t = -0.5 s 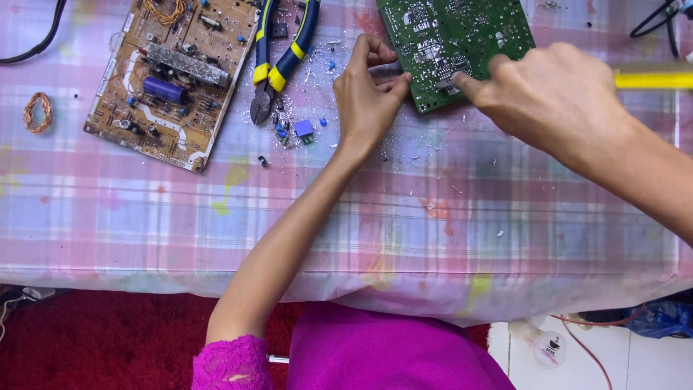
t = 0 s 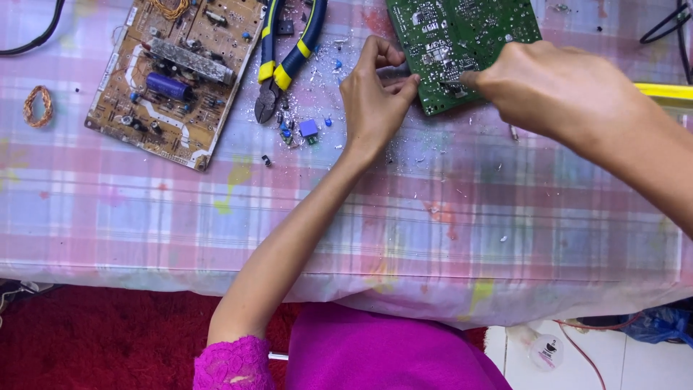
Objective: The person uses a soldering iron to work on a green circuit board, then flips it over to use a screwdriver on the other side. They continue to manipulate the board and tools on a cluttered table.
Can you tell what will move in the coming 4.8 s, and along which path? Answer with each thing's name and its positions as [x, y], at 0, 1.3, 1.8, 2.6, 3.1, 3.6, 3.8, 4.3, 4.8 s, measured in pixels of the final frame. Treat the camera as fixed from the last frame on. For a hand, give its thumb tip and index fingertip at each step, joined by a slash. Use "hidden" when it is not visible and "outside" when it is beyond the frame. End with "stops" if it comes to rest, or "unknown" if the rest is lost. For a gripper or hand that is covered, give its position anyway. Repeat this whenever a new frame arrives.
green circuit board: [463, 41] [463, 42] [472, 28] [512, 6] [512, 6] [512, 6] [512, 6] outside outside
yellow-handled screwdriver: [639, 91] [639, 91] [639, 91] [491, 91] [380, 9] [396, 15] [405, 21] [392, 5] [457, 20]
light blue soldering iron: hidden hidden outside outside outside outside outside outside [676, 61]
left hand: [415, 80]/[399, 62] [417, 81]/[398, 66] [416, 64]/[401, 54] [478, 115]/[495, 106] [375, 6]/outside outside outside outside [407, 17]/outside
right hand: [521, 100]/[489, 104] [539, 100]/[480, 103] [526, 81]/[470, 60] [531, 74]/[525, 40] outside outside outside outside [654, 65]/[641, 64]

